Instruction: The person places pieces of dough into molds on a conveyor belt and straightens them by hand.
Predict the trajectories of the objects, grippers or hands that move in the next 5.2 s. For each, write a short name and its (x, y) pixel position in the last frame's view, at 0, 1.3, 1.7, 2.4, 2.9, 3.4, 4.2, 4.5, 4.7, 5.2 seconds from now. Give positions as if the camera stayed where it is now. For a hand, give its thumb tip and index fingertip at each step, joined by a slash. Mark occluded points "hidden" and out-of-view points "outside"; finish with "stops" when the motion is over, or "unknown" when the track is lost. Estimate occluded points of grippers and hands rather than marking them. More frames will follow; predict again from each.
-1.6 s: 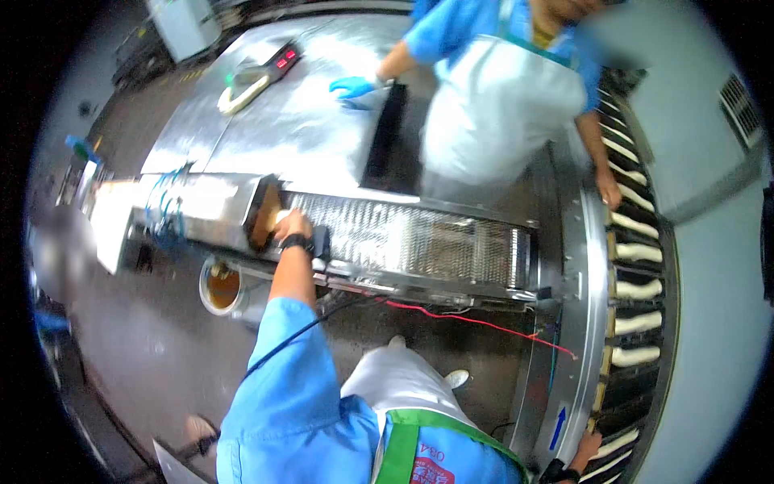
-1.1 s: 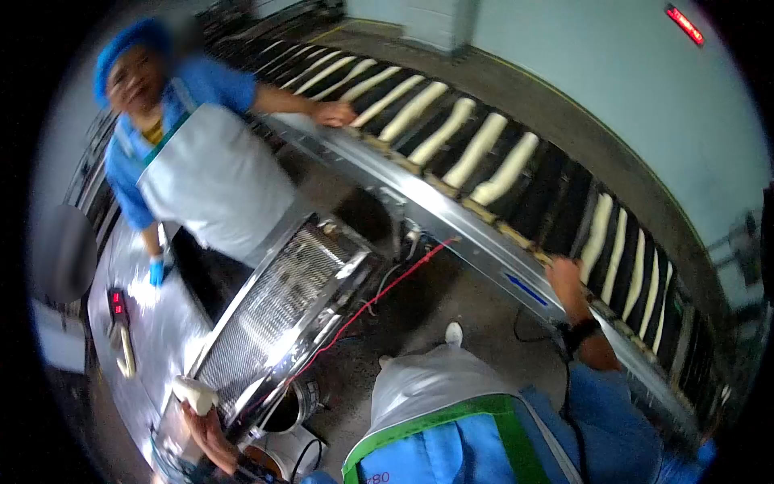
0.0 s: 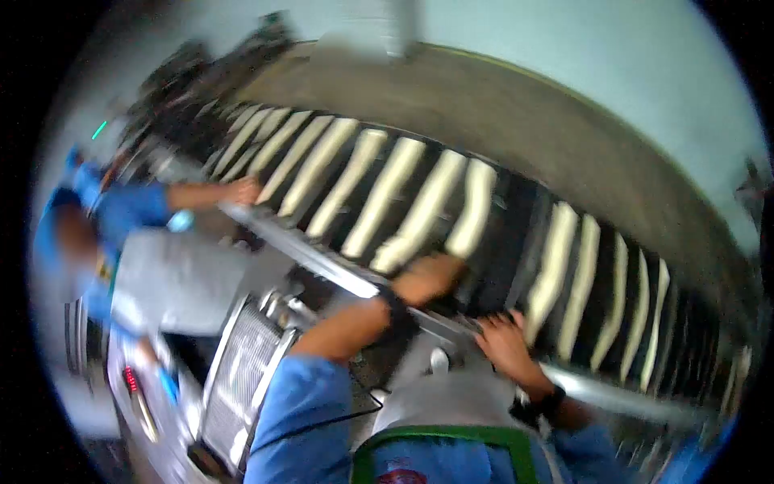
long pale dough roll: hidden hidden hidden hidden (197, 435) (208, 424) (168, 408) (225, 290) (497, 252) (555, 245)
left hand: (455, 283)/(460, 274) (254, 415)/(254, 407) (241, 425)/(242, 418) (244, 427)/(242, 421) (232, 428)/(229, 425) (206, 412)/(207, 413) (170, 418)/(164, 407) (192, 343)/(221, 304) (456, 293)/(466, 244) (509, 311)/(519, 305)
right hand: (480, 339)/(484, 329) (500, 330)/(517, 322) (497, 333)/(515, 319) (497, 325)/(513, 310) (499, 331)/(519, 312) (495, 336)/(515, 317) (492, 346)/(509, 328) (532, 352)/(548, 333) (559, 357)/(573, 340) (586, 283)/(596, 265)

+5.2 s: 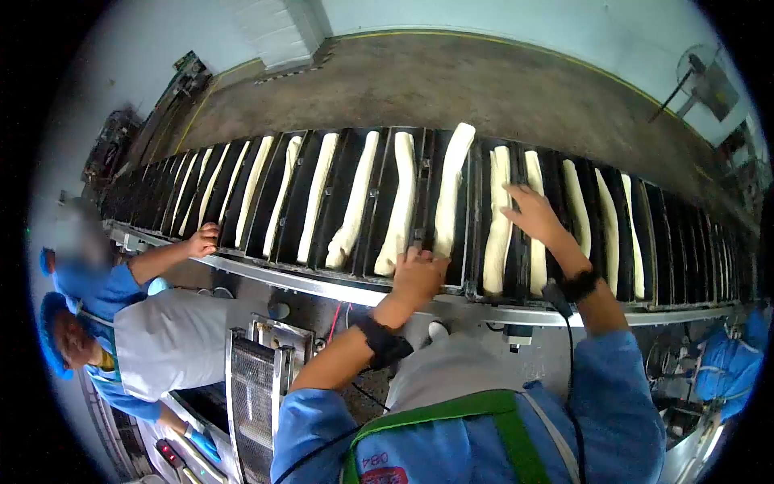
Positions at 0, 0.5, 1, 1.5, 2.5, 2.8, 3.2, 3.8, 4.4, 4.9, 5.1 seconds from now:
long pale dough roll: (450, 190) (451, 206) (453, 201) stops
long pale dough roll: hidden hidden hidden hidden outside outside outside outside outside (713, 235) (728, 213)
left hand: (438, 273)/(446, 262) (455, 270)/(449, 260) (340, 329)/(324, 313) outside (278, 480)/(273, 476) (273, 473)/(267, 476) (252, 476)/(263, 482) outside (256, 398)/(253, 355) (599, 285)/(599, 264) (519, 271)/(521, 264)
right hand: (505, 210)/(508, 186) (455, 150)/(456, 134) (454, 145)/(448, 127) (413, 190)/(406, 140) (404, 270)/(402, 251) (409, 277)/(408, 258) (419, 301)/(418, 277) (402, 327)/(403, 302) (360, 430)/(333, 370) (712, 239)/(694, 215) (731, 222)/(720, 207)

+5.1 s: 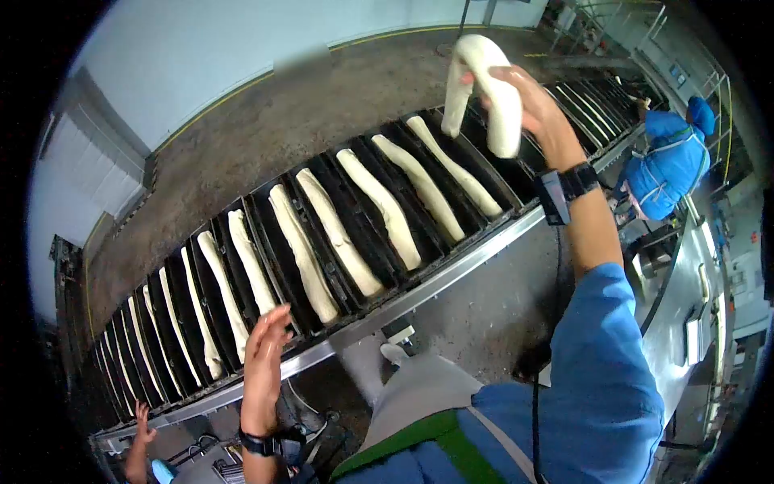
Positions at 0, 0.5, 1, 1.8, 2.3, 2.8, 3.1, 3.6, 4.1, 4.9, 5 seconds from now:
long pale dough roll: (484, 67) (490, 150) hidden hidden hidden hidden hidden hidden hidden (483, 158) (483, 158)
left hand: (274, 323)/(283, 310) (263, 370)/(269, 363) (271, 429)/(271, 416) outside outside outside outside outside outside outside outside
right hand: (492, 71)/(472, 70) (512, 180)/(512, 170) (417, 201)/(424, 175) (128, 451)/(97, 412) (213, 452)/(183, 444) (267, 395)/(238, 379) (267, 406)/(237, 391) (275, 402)/(245, 386) (290, 410)/(263, 389) outside outside

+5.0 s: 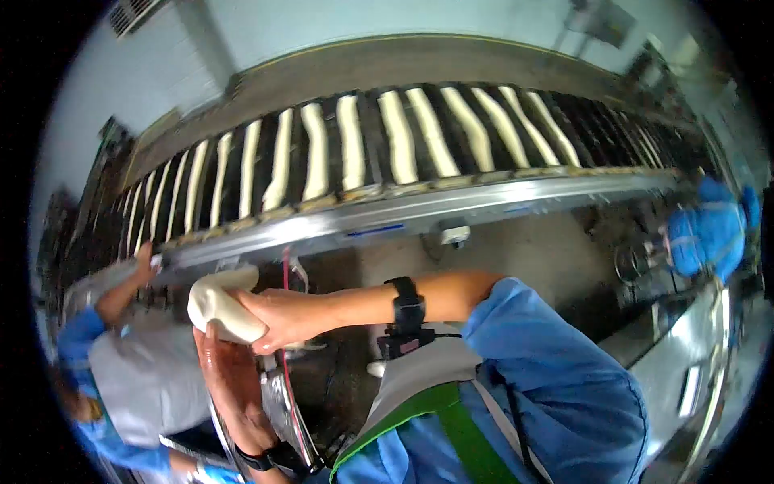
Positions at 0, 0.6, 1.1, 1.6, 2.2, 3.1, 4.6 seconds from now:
long pale dough roll: (218, 302) (582, 59) (577, 121) (570, 127) hidden hidden (573, 129)
long pale dough roll: hidden hidden hidden hidden hidden outside (559, 110)
left hand: (205, 329)/(212, 303) (376, 186)/(381, 191) (383, 213)/(384, 217) (378, 219)/(379, 222) (299, 343)/(301, 335) outside (418, 193)/(421, 188)
right hand: (260, 356)/(234, 303) (602, 53)/(591, 51) (587, 145)/(587, 148) (587, 166)/(590, 163) (535, 130)/(538, 122) (341, 189)/(331, 177) (571, 87)/(545, 84)

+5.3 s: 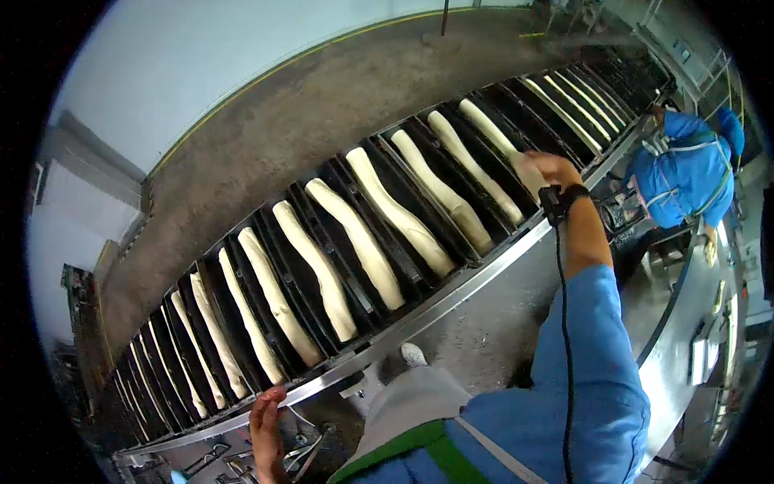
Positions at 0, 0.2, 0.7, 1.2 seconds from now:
left hand: (272, 402)/(276, 393) (274, 396)/(281, 388) (284, 399)/(288, 391) (287, 446)/(287, 432)
right hand: (523, 157)/(522, 154) (527, 173)/(525, 154) (531, 179)/(529, 167) (511, 189)/(522, 171)

